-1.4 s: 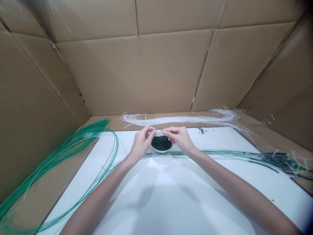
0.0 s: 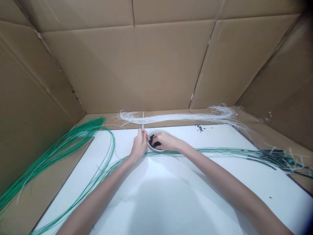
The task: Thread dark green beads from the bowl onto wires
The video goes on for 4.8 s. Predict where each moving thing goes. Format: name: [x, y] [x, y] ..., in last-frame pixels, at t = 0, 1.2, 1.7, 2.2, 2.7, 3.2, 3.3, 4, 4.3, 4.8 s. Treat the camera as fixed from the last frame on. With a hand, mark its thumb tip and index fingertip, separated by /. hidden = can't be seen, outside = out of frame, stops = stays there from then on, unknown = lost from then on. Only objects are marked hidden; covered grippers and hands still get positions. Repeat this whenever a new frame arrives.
thin green wire: [144, 133] [143, 132] [143, 133] [146, 134] [149, 134] [151, 134] [151, 134] [152, 134] [152, 134] [149, 135]
dark green bead: hidden hidden [155, 136] [157, 130] [158, 128] [160, 129] [160, 133] [160, 132] [160, 132] [199, 129]
left hand: [147, 133]/[147, 136] [145, 132]/[146, 134] [146, 133]/[146, 134] [152, 132]/[150, 135] [154, 131]/[150, 133] [154, 132]/[152, 133] [154, 132]/[152, 133] [156, 132]/[153, 134] [156, 133]/[153, 135] [155, 135]/[152, 137]
right hand: [157, 147]/[152, 147] [153, 140]/[151, 142] [157, 138]/[156, 139] [158, 132]/[157, 134] [161, 129]/[159, 132] [163, 130]/[161, 132] [162, 134]/[160, 134] [163, 133]/[162, 135] [164, 133]/[162, 135] [201, 127]/[202, 130]

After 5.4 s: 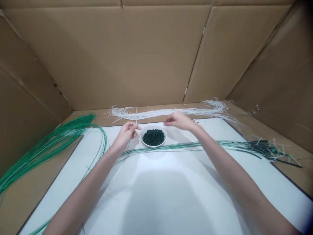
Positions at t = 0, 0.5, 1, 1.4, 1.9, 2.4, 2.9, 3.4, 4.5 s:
thin green wire: [134, 127] [138, 132] [141, 132] [144, 132] [144, 132] [139, 130] [138, 129] [140, 131] [116, 153]
dark green bead: hidden hidden hidden hidden hidden [152, 140] [190, 117] [192, 120] hidden
left hand: [139, 126]/[137, 127] [143, 133]/[143, 135] [145, 131]/[146, 133] [147, 132]/[148, 134] [147, 132]/[148, 134] [143, 129]/[143, 131] [143, 129]/[143, 130] [144, 130]/[145, 133] [144, 132]/[145, 133]
right hand: [166, 126]/[165, 126] [155, 138]/[151, 141] [154, 133]/[151, 130] [154, 133]/[153, 129] [154, 133]/[153, 129] [155, 142]/[151, 142] [192, 117]/[189, 117] [196, 120]/[192, 121] [154, 133]/[152, 133]

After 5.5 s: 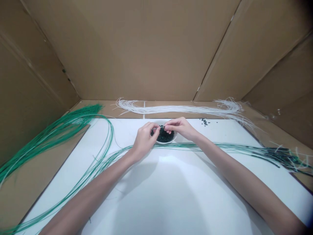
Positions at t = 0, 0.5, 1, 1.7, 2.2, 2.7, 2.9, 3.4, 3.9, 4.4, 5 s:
right hand: [166, 129]/[164, 129] [164, 130]/[163, 131] [165, 129]/[164, 129] [163, 128]/[162, 129] [165, 126]/[163, 127] [166, 126]/[164, 124] [167, 126]/[164, 124] [167, 127]/[164, 124] [165, 129]/[162, 126] [166, 126]/[165, 121] [167, 126]/[166, 123]

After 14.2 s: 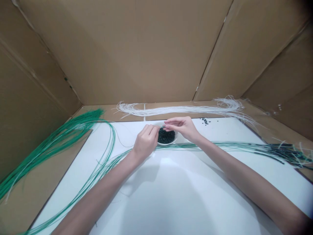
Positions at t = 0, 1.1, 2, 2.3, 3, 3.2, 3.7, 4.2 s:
right hand: [167, 127]/[165, 123] [165, 129]/[161, 129] [168, 125]/[167, 124] stops

